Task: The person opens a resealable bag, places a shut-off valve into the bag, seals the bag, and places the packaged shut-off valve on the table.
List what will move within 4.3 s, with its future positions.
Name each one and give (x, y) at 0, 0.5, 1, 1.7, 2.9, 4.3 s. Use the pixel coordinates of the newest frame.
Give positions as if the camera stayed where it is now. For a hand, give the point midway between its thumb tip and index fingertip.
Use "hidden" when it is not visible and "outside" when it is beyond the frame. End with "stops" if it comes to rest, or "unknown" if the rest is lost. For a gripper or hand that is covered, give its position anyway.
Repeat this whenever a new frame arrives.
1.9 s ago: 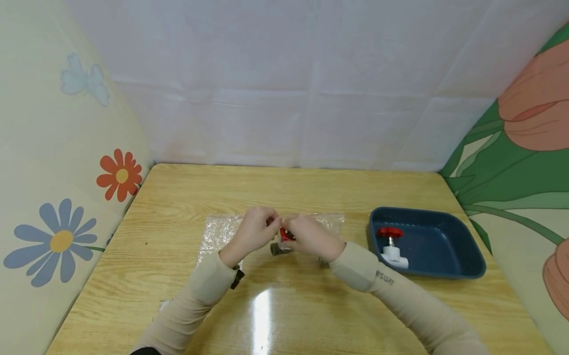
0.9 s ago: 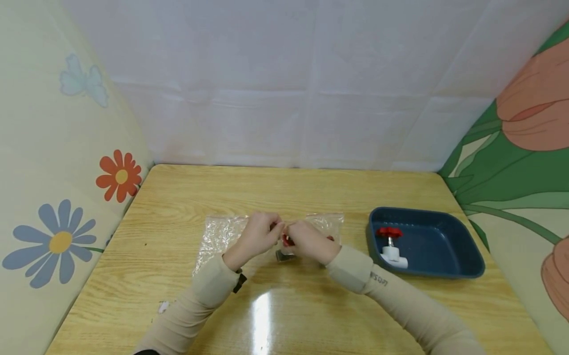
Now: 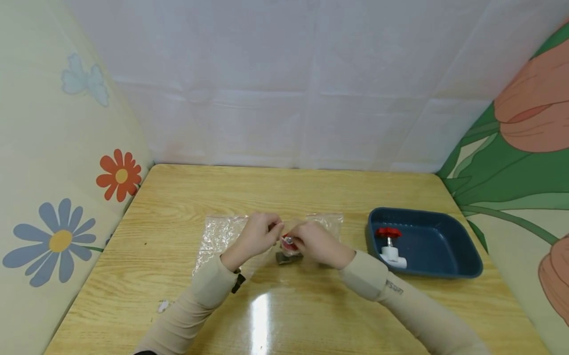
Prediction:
left hand: (284, 230) (285, 230) (283, 230) (283, 228) (282, 247) (279, 248)
right hand: (294, 243) (304, 224) (319, 222) (301, 242) (300, 247) (293, 251)

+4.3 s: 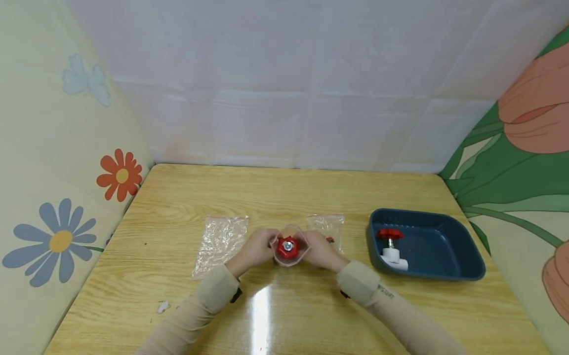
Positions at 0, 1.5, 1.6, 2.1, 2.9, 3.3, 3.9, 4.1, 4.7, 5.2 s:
left hand: (279, 248) (287, 248) (287, 249) (288, 246) (286, 244) (287, 239) (284, 236) (284, 234) (280, 228) (280, 229)
right hand: (294, 252) (293, 248) (293, 248) (292, 246) (295, 242) (300, 240) (298, 236) (298, 236) (302, 229) (303, 231)

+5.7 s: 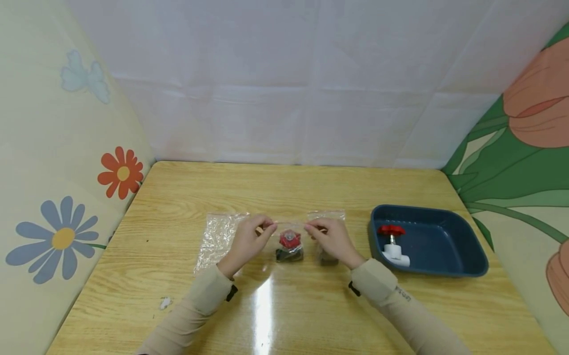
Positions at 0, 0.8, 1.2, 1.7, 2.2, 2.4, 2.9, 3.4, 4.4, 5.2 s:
left hand: (278, 229) (271, 226) (269, 226) (268, 227) (271, 227) (272, 226) (273, 223) (278, 243) (280, 244) (293, 243)
right hand: (307, 229) (313, 228) (314, 229) (314, 228) (313, 225) (312, 224) (313, 223) (313, 224) (299, 241) (300, 245)

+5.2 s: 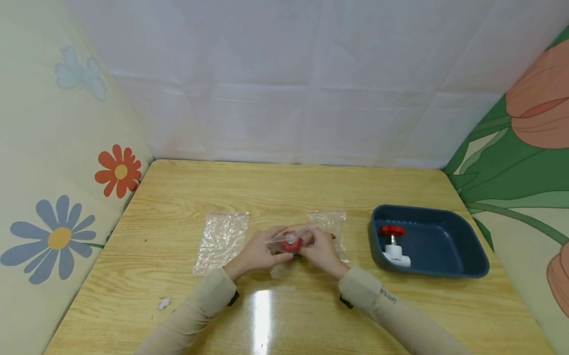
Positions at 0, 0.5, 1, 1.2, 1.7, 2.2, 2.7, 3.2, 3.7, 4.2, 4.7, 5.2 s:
left hand: (293, 243) (293, 242) (289, 240) (290, 241) (289, 236) (286, 235) (285, 228) (284, 228) (284, 228) (289, 229) stops
right hand: (300, 245) (297, 240) (296, 241) (297, 238) (298, 234) (300, 230) stops

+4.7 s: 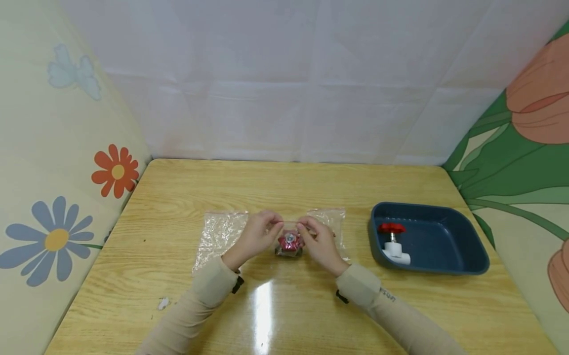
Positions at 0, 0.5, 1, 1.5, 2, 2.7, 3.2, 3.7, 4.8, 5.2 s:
left hand: (285, 227) (289, 226) (288, 226) (288, 226) (280, 227) (270, 230) (270, 230) (275, 231) (281, 228) (283, 230)

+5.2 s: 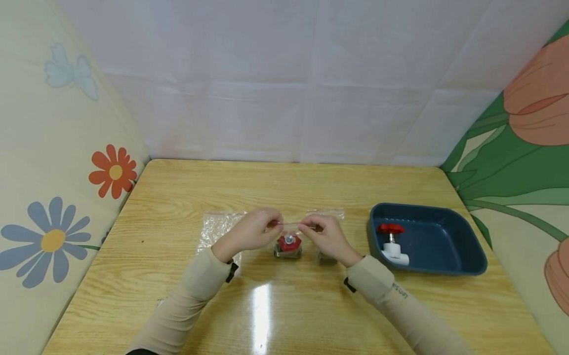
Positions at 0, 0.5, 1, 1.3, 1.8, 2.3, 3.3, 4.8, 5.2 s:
brass shut-off valve with red handwheel: (288, 246) (288, 245) (288, 246) (289, 246) (289, 246) (289, 246) (288, 244) (287, 259) (286, 258)
left hand: (283, 230) (284, 231) (288, 233) (288, 234) (292, 233) (288, 233) (287, 234) (286, 243) (285, 242)
right hand: (300, 229) (299, 230) (296, 231) (294, 231) (294, 232) (301, 234) (305, 230) (290, 241) (287, 238)

